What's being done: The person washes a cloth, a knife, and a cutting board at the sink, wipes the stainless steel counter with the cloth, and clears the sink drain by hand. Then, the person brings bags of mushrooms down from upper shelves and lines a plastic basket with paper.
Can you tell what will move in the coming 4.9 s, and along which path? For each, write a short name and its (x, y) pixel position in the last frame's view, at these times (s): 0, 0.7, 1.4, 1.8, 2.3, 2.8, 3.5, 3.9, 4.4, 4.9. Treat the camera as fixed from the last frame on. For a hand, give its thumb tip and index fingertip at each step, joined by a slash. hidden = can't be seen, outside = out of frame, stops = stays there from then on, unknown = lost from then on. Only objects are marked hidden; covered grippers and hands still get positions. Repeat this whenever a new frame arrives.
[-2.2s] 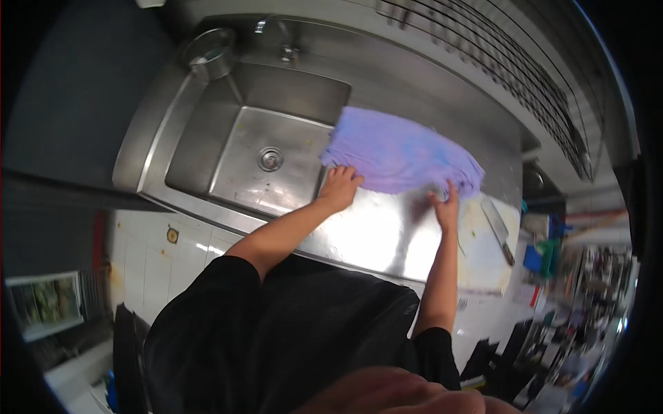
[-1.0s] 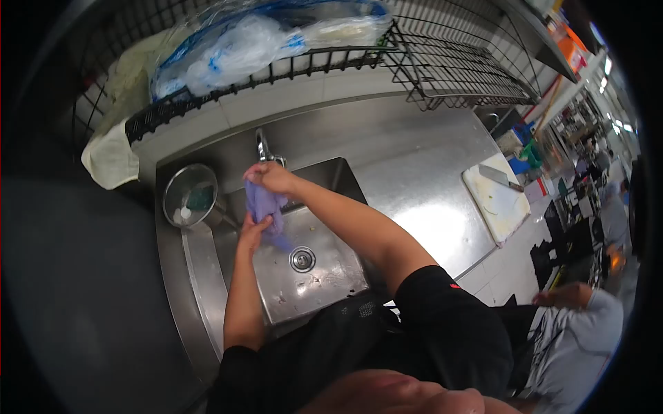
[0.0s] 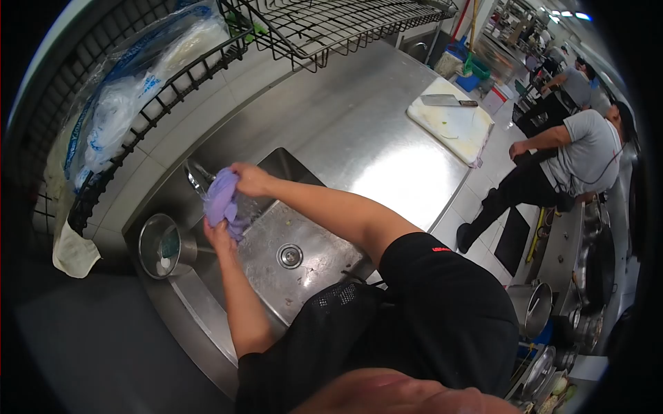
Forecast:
blue-purple cloth: (223, 202) (220, 251) (272, 248) (269, 255) (274, 227) (292, 249) outside (315, 36) stops
cleaver knife: (448, 100) (448, 100) (448, 100) (448, 100) (448, 100) (448, 100) (448, 100) (441, 106) (443, 114) (275, 230)
left hand: (228, 216)/(214, 203) (204, 249)/(203, 225) (263, 234)/(261, 228) (262, 237)/(261, 227) (275, 219)/(273, 216) (290, 242)/(284, 243) outside (328, 26)/(309, 39) (345, 36)/(338, 30) (304, 307)/(304, 306)
right hand: (234, 186)/(228, 175) (232, 252)/(222, 241) (277, 265)/(270, 259) (287, 261)/(267, 243) (283, 234)/(273, 217) (302, 273)/(293, 268) (429, 150)/(422, 145) (463, 108)/(463, 99) (466, 128)/(467, 122) (303, 211)/(298, 202)

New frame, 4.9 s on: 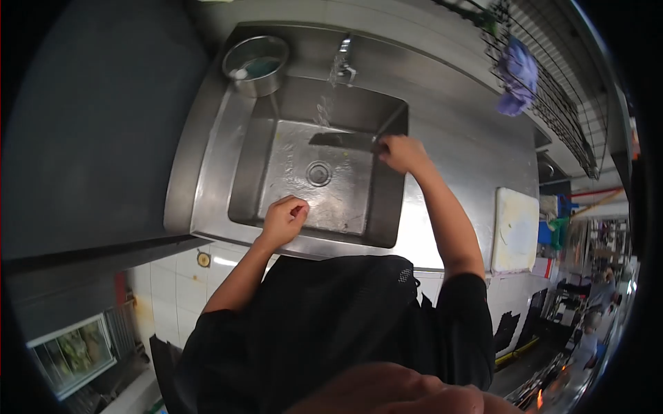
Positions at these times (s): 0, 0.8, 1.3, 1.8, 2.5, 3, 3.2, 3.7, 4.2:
cleaver knife: (347, 141) (330, 99) (348, 105) (314, 95) (581, 232) (587, 144) hidden hidden hidden
left hand: (307, 207)/(307, 206) (231, 197)/(232, 195) (234, 185)/(235, 185) (239, 193)/(240, 193) (327, 163)/(325, 165) (413, 204)/(411, 206) (415, 209)/(412, 211) (462, 229)/(462, 219) (459, 222)/(449, 207)
right hand: (383, 152)/(385, 144) (347, 85)/(349, 90) (379, 95)/(374, 94) (344, 96)/(338, 82) (576, 256)/(584, 248) (596, 162)/(597, 159) (584, 204)/(585, 201) (522, 244)/(524, 252) (526, 247)/(523, 246)

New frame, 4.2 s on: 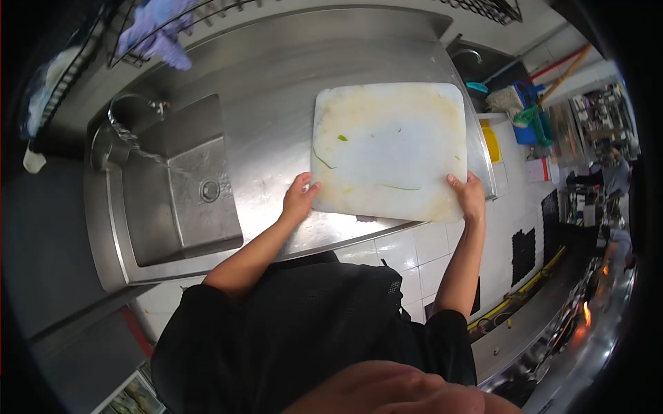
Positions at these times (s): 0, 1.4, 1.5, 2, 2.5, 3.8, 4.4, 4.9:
white cutting board: (388, 151) (143, 186) (143, 188) (148, 195) (153, 174) (160, 191) (150, 208) (159, 224)
left hand: (319, 184)/(307, 171) (160, 163)/(153, 156) (162, 167)/(155, 160) (179, 187)/(172, 175) (168, 155)/(165, 150) (146, 213)/(145, 203) (130, 232)/(127, 220) (134, 282)/(128, 269)
right hand: (446, 174)/(448, 173) (157, 155)/(171, 161) (153, 156)/(170, 162) (175, 166)/(179, 168) (160, 171)/(162, 167) (148, 148)/(155, 127) (162, 185)/(170, 164) (181, 188)/(180, 174)

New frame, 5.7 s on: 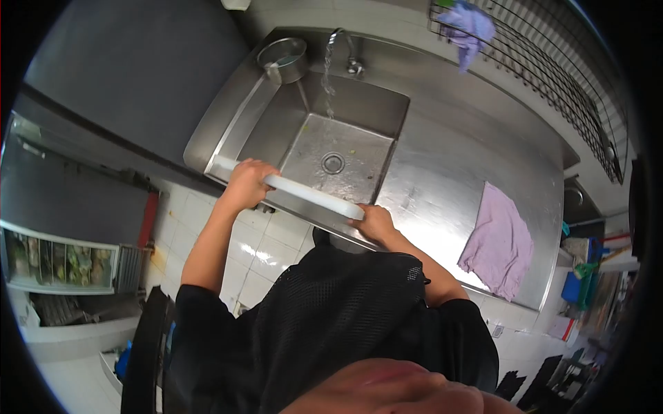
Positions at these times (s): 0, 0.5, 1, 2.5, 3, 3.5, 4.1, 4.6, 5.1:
white cutting board: (300, 191) (197, 148) (183, 251) hidden hidden hidden hidden hidden hidden
pale pink cloth: (498, 242) (498, 242) (498, 242) (450, 222) (457, 183) (530, 287) (508, 164) (525, 146) (510, 138)
left hand: (269, 184)/(275, 176) (143, 183)/(133, 165) (172, 255)/(161, 249) (284, 223)/(285, 219) (387, 195)/(405, 169) (456, 221)/(467, 205) (462, 223)/(466, 205) (465, 220)/(468, 204) (467, 218)/(472, 202)
right hand: (350, 219)/(353, 206) (269, 136)/(269, 115) (341, 178)/(345, 168) (421, 211)/(442, 205) (479, 208)/(489, 198) (529, 259)/(540, 271) (498, 161)/(498, 154) (543, 162)/(544, 153) (493, 134)/(498, 125)

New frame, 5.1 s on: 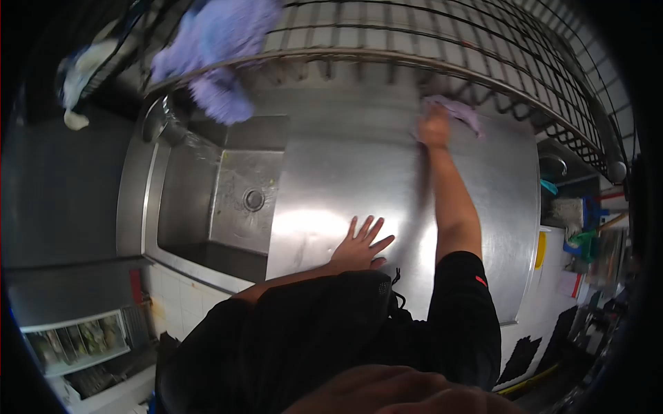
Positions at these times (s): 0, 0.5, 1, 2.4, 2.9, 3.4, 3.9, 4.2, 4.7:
pale pink cloth: (449, 116) (263, 175) (329, 188) (177, 206) (401, 202) (330, 106) (293, 95) (251, 101) (235, 132)
left hand: (385, 257)/(391, 233) (279, 224)/(273, 203) (210, 249)/(211, 240) (165, 204)/(161, 189) (175, 189)/(171, 176) stops
right hand: (423, 116)/(429, 102) (281, 165)/(273, 158) (314, 206)/(317, 190) (178, 207)/(178, 198) (427, 204)/(448, 204) (315, 96)/(320, 90) (300, 76)/(301, 63) (259, 98)/(258, 90) (236, 132)/(232, 131)

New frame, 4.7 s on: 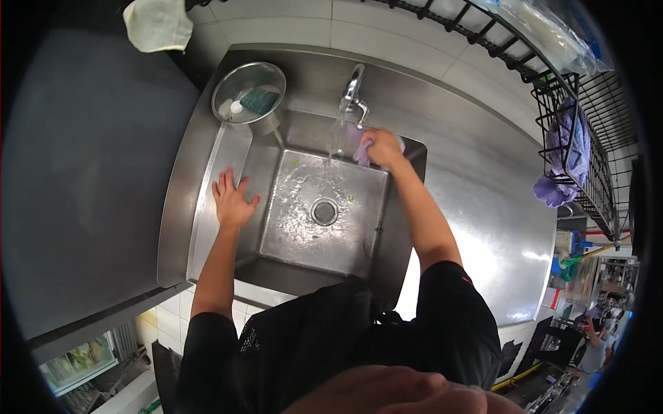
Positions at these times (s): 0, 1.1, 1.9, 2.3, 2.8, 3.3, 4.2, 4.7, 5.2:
pale pink cloth: (364, 144) (321, 161) (305, 209) (315, 217) (314, 224) (306, 202) (310, 235) (598, 215) (570, 133)
left hand: (255, 195)/(246, 178) (312, 150)/(317, 146) (307, 183)/(321, 190) (326, 199)/(334, 201) (325, 210)/(328, 210) (316, 189)/(322, 188) (321, 224)/(324, 220) (268, 189)/(265, 168) (236, 211)/(228, 183)
right hand: (365, 144)/(358, 141) (317, 164)/(324, 148) (303, 224)/(305, 204) (320, 226)/(323, 208) (303, 235)/(303, 235) (306, 231)/(316, 204) (300, 249)/(301, 247) (585, 245)/(609, 216) (387, 146)/(382, 143)

